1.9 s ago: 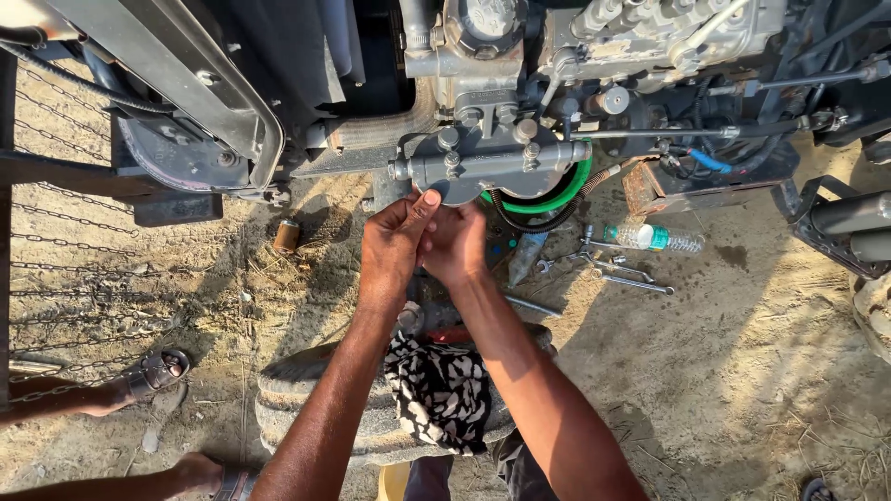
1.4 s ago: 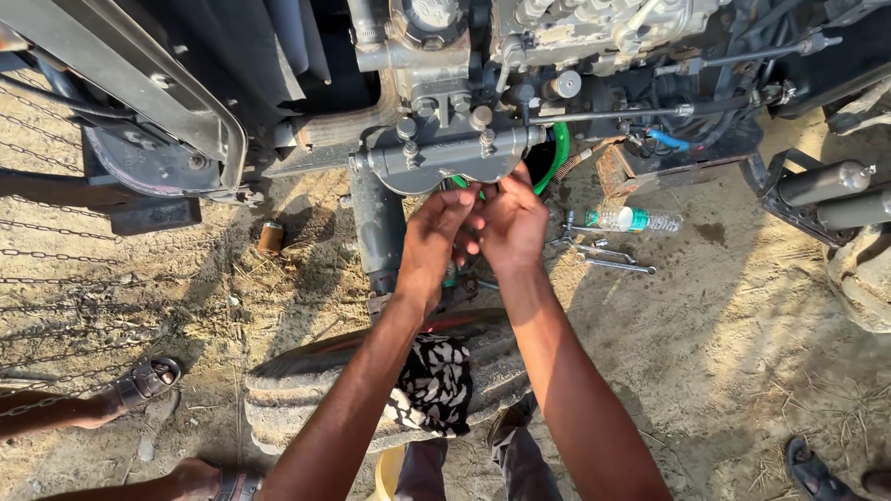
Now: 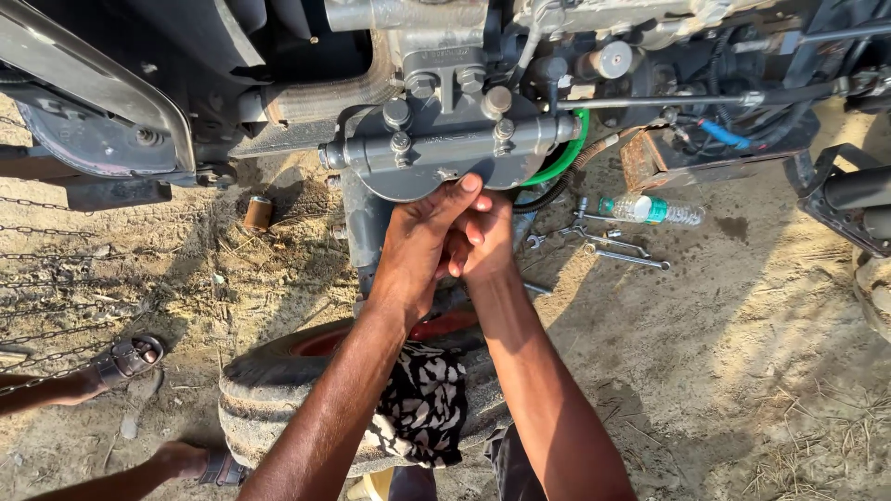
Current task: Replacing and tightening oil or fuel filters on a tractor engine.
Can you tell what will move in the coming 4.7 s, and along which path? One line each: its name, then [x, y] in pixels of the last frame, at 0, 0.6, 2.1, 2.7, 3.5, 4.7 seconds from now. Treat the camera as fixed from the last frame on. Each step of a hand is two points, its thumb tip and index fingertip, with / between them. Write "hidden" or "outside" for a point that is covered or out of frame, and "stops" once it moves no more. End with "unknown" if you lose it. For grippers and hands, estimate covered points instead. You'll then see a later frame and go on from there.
black and cream patterned cloth: [419, 404] [424, 383] [796, 253] [691, 120] stops
left hand: [470, 182]/[481, 209] [429, 443]/[426, 384] outside outside outside outside
right hand: [484, 183]/[481, 206] [571, 362]/[571, 320] outside outside outside outside

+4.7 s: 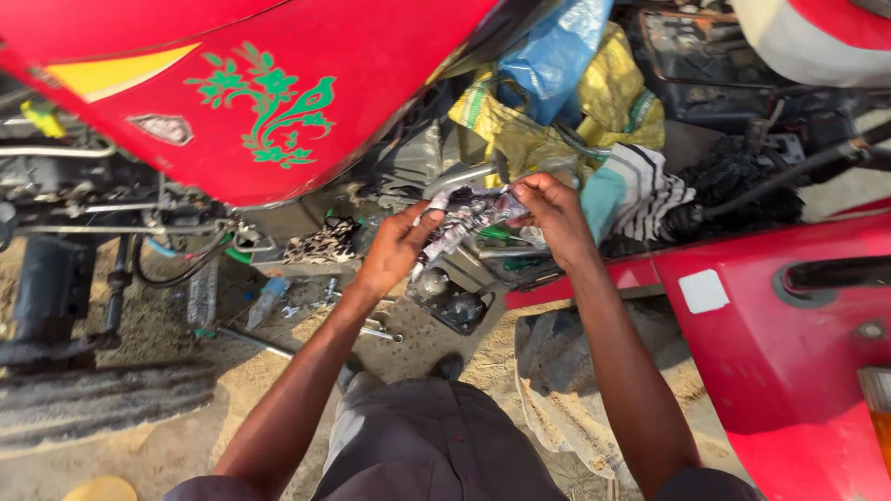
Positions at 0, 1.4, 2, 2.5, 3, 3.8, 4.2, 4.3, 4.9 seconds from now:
stained pale grey rag: [466, 220] [243, 491] [410, 487] [324, 417] [410, 423] [524, 281] [576, 232] [603, 240] [609, 265]
teal and white striped cloth: [633, 192] [633, 192] [633, 192] [633, 192] [633, 192] [633, 192] [662, 200] [687, 208] [539, 250]
white Bosch filter cartridge: [570, 227] [570, 227] [570, 227] [570, 227] [570, 227] [582, 240] stops
left hand: [439, 216]/[444, 206] [247, 458]/[256, 414] [140, 345]/[158, 338] [290, 364]/[340, 350] [366, 411]/[383, 398] [516, 240]/[523, 233] [566, 217]/[578, 210] [590, 233]/[596, 224] [542, 227]/[533, 210]
right hand: [517, 188]/[510, 189] [265, 415]/[266, 397] [402, 447]/[386, 443] [361, 439]/[379, 439] [454, 378]/[458, 354] [596, 253]/[612, 235] [664, 220]/[656, 217] [718, 211]/[716, 216] [570, 225]/[543, 218]

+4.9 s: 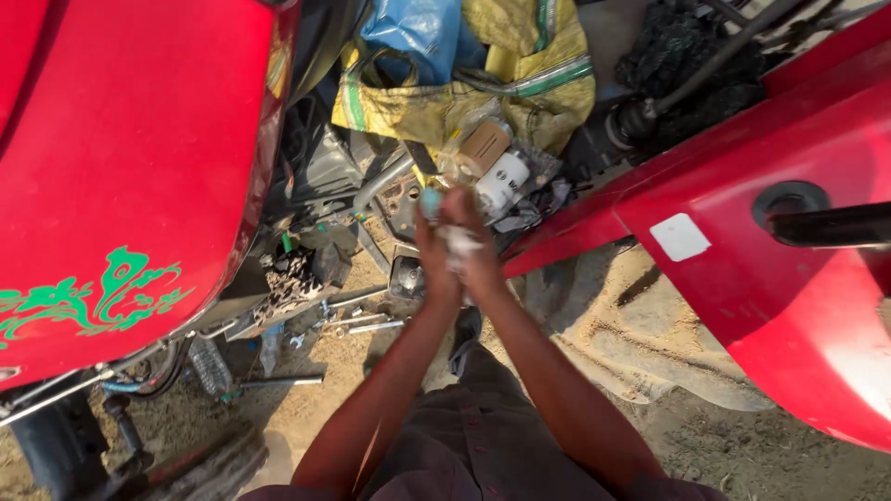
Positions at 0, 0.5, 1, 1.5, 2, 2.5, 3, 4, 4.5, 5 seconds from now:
teal and white striped cloth: [452, 234] [422, 276] [397, 310] [376, 339] [368, 389] [388, 401] [372, 458] outside outside outside
grey metal filter canister: [408, 278] [408, 278] [415, 276] [360, 296] [350, 323] [377, 316] [358, 360] outside outside outside
white Bosch filter cartridge: [501, 182] [501, 182] [501, 184] [497, 173] [502, 159] [512, 166] [530, 187] outside outside outside
left hand: [444, 210]/[431, 188] [397, 291]/[390, 265] [430, 288]/[400, 257] [363, 309]/[325, 308] [343, 355]/[326, 339] [354, 364]/[347, 336] [330, 418]/[341, 381] outside outside outside
right hand: [469, 200]/[443, 196] [433, 280]/[428, 267] [508, 151]/[542, 137] [501, 146]/[521, 137] [495, 141]/[544, 125] [503, 161]/[537, 142] [532, 197]/[567, 155] outside outside outside

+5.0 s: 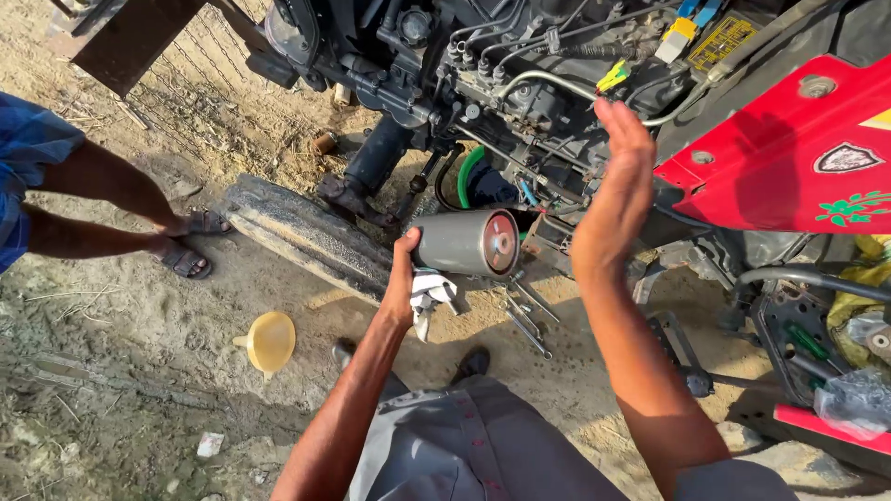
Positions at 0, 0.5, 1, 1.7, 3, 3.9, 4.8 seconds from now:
teal and white striped cloth: [432, 296] [347, 263] [299, 238] stops
grey metal filter canister: [464, 242] [354, 192] [317, 134] [387, 146] [379, 124] [370, 118] [390, 130]
white Bosch filter cartridge: [500, 242] [385, 191] [333, 134] hidden hidden hidden hidden
left hand: [410, 229]/[450, 242] [320, 190]/[336, 208] [310, 166]/[332, 178] [362, 131]/[392, 142] [353, 122]/[365, 115] [351, 128]/[367, 109] [375, 110]/[395, 119]
right hand: [631, 152]/[613, 106] [341, 196]/[378, 156] [315, 156]/[328, 113] [369, 87]/[368, 75] [359, 90]/[359, 72] [361, 133]/[380, 111] [353, 91]/[356, 78]

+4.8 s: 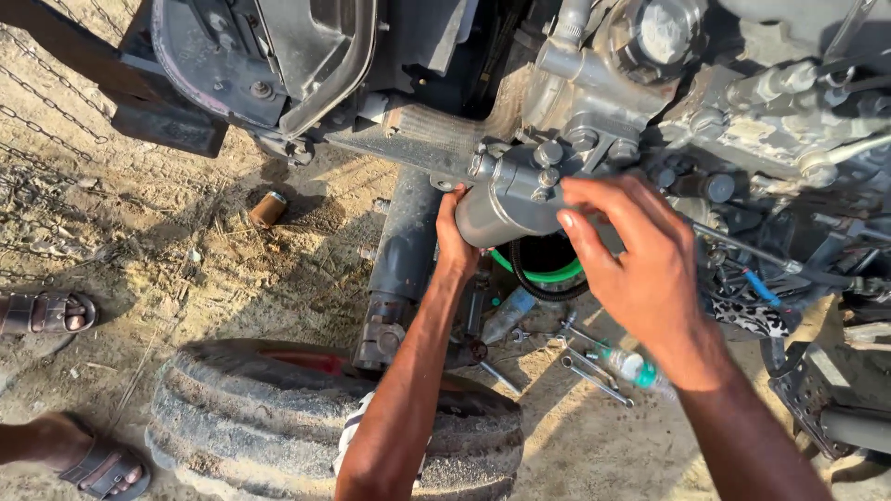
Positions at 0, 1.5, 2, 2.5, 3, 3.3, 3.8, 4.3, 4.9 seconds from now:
grey metal filter canister: [487, 216] [502, 216] [509, 218] [522, 231] stops
left hand: [454, 187]/[487, 194] [460, 187]/[491, 189] [469, 190]/[499, 189] [478, 208]/[507, 207] [483, 195]/[519, 202] [484, 186]/[511, 197] [474, 204]/[505, 202] [482, 196]/[509, 205] [479, 187]/[522, 209]
right hand: [563, 216]/[571, 186] [569, 191]/[564, 161] [575, 190]/[564, 166] [579, 199]/[580, 183] [568, 193]/[593, 180] [576, 208]/[598, 181] [557, 194]/[592, 197] [571, 207]/[589, 179] [560, 190]/[596, 193]

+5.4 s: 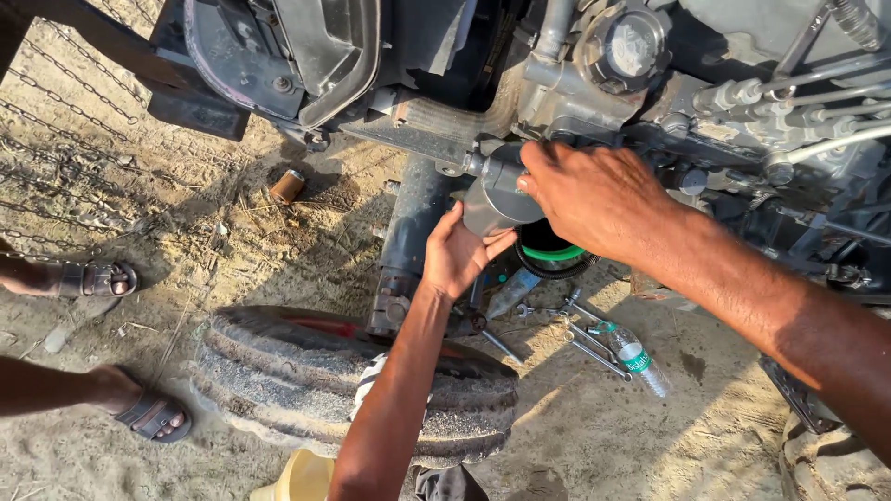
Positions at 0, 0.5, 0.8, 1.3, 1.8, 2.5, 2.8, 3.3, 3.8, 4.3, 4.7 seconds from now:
teal and white striped cloth: [369, 383] [369, 383] [369, 383] [369, 383] [369, 383] [369, 383] [369, 383] [394, 420] [553, 405] outside outside
left hand: [457, 201]/[493, 193] [457, 195]/[500, 192] [470, 175]/[511, 206] [461, 171]/[503, 190] [459, 173]/[495, 189] [453, 169]/[494, 192] [456, 171]/[496, 192] [439, 347]/[422, 321] [570, 425]/[567, 401] outside outside
right hand: [525, 187]/[549, 169] [530, 186]/[552, 169] [519, 178]/[546, 173] [512, 170]/[543, 177] [507, 175]/[521, 147] [506, 174]/[533, 187] [507, 182]/[528, 164] [490, 317]/[502, 342] [558, 405]/[528, 396] outside outside

